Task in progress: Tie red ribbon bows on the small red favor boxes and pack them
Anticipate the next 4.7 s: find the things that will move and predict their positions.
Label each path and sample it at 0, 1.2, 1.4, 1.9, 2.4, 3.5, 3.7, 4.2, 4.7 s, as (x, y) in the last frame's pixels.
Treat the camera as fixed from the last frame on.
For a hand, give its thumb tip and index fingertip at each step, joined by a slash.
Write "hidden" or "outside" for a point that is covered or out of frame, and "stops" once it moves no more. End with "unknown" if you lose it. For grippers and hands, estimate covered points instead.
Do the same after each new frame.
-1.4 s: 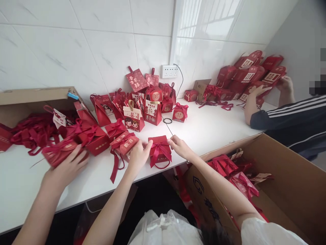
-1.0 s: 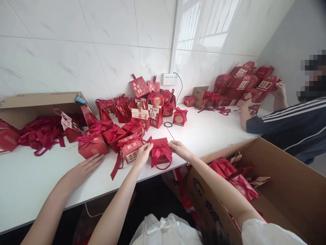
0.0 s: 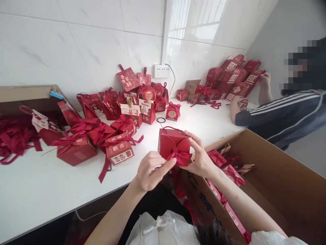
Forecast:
small red favor box with satin bow: (174, 146) (175, 184) (171, 189) (167, 191) (167, 197) (183, 175) (182, 173) stops
left hand: (167, 162)/(176, 159) (161, 184)/(166, 180) (156, 190)/(161, 188) (154, 204)/(156, 198) (153, 193)/(149, 200) (171, 174)/(173, 180) (168, 167)/(172, 177) (171, 169)/(176, 168) (171, 169)/(175, 169)
right hand: (176, 161)/(188, 138) (181, 200)/(181, 157) (179, 205)/(177, 160) (176, 207)/(173, 162) (176, 213)/(170, 170) (188, 190)/(188, 154) stops

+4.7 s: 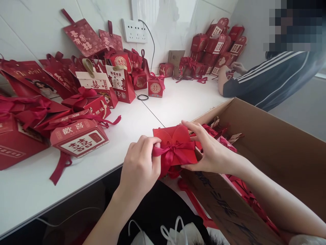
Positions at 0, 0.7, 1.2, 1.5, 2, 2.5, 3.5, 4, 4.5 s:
small red favor box with satin bow: (175, 148) (174, 151) (174, 151) (174, 152) (177, 180) (240, 182) (298, 169) (294, 165) (275, 170)
left hand: (156, 147)/(162, 145) (157, 148)/(155, 157) (151, 146)/(150, 145) (162, 159)/(159, 164) (173, 210)/outside (171, 154)/(172, 155) unknown
right hand: (181, 166)/(180, 120) (182, 170)/(181, 123) (183, 171)/(180, 122) (183, 172)/(181, 123) (185, 199)/(208, 146) (313, 210)/(264, 148) outside/(284, 166) outside/(308, 164) (280, 183)/(296, 162)

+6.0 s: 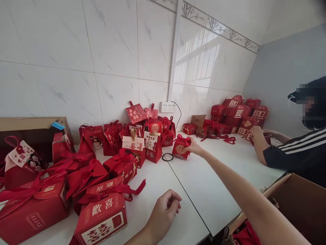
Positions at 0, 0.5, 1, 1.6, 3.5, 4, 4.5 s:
red favor box with round gold emblem: (181, 148) (202, 179) (210, 183) (251, 206) hidden hidden hidden
red double-happiness favor box with ribbon: (103, 215) (103, 215) (103, 215) (103, 215) (103, 215) (137, 220) (172, 237)
left hand: (179, 201)/(181, 203) (178, 197)/(180, 197) (180, 202)/(183, 203) (193, 178)/(197, 181) outside outside (159, 210)/(157, 199)
right hand: (184, 146)/(185, 138) (221, 179)/(206, 171) (225, 202)/(231, 166) outside/(282, 193) (152, 237)/(143, 193) (148, 242)/(141, 181) (191, 203)/(186, 205)

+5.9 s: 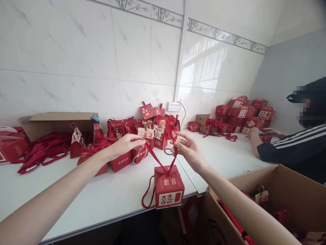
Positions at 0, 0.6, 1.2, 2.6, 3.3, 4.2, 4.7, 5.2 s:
red double-happiness favor box with ribbon: (169, 187) (169, 186) (176, 188) (161, 186) (152, 179) (149, 184) (148, 187) (147, 187)
left hand: (147, 142)/(147, 147) (172, 133)/(175, 126) (177, 123)/(182, 128) (160, 173)/(159, 173) (153, 164)/(153, 165) (145, 128)/(150, 128) (156, 119)/(154, 125) (157, 116)/(156, 121)
right hand: (175, 142)/(173, 133) (178, 134)/(177, 139) (180, 124)/(180, 136) (166, 169)/(164, 171) (184, 140)/(186, 147) (177, 128)/(176, 134) (164, 130)/(163, 133) (165, 128)/(167, 130)

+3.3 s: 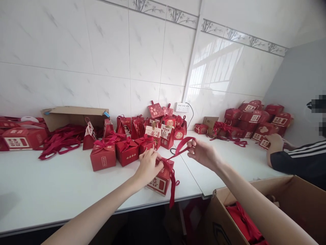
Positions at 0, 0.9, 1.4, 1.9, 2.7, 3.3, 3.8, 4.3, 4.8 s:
red double-happiness favor box with ribbon: (161, 176) (160, 179) (159, 181) (159, 181) (159, 181) (162, 186) (162, 183) (166, 182) (166, 182)
left hand: (160, 161)/(161, 163) (156, 125)/(160, 126) (168, 117)/(166, 124) (170, 114)/(168, 119) (177, 121)/(179, 128) (171, 118)/(173, 122) (175, 126)/(181, 127) (177, 128)/(184, 129) (170, 126)/(175, 124)
right hand: (194, 140)/(196, 147) (189, 127)/(187, 133) (175, 128)/(173, 132) (177, 126)/(178, 129) (171, 127)/(177, 123) (169, 139)/(168, 140) (175, 132)/(171, 134) (169, 135)/(169, 137) (175, 129)/(177, 128)

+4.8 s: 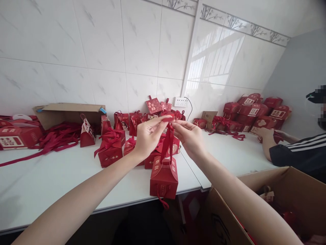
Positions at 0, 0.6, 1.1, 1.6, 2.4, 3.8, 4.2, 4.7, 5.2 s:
left hand: (167, 120)/(173, 118) (130, 157)/(129, 162) (161, 165)/(153, 174) (158, 174)/(149, 179) (155, 174)/(143, 178) (170, 156)/(169, 158) (163, 167)/(164, 169) (168, 164)/(171, 171) (168, 161)/(171, 170)
right hand: (173, 123)/(175, 123) (212, 167)/(212, 165) (173, 159)/(179, 171) (179, 174)/(185, 179) (183, 176)/(188, 181) (168, 167)/(167, 169) (169, 165)/(172, 162) (170, 163)/(171, 163) (172, 169)/(172, 169)

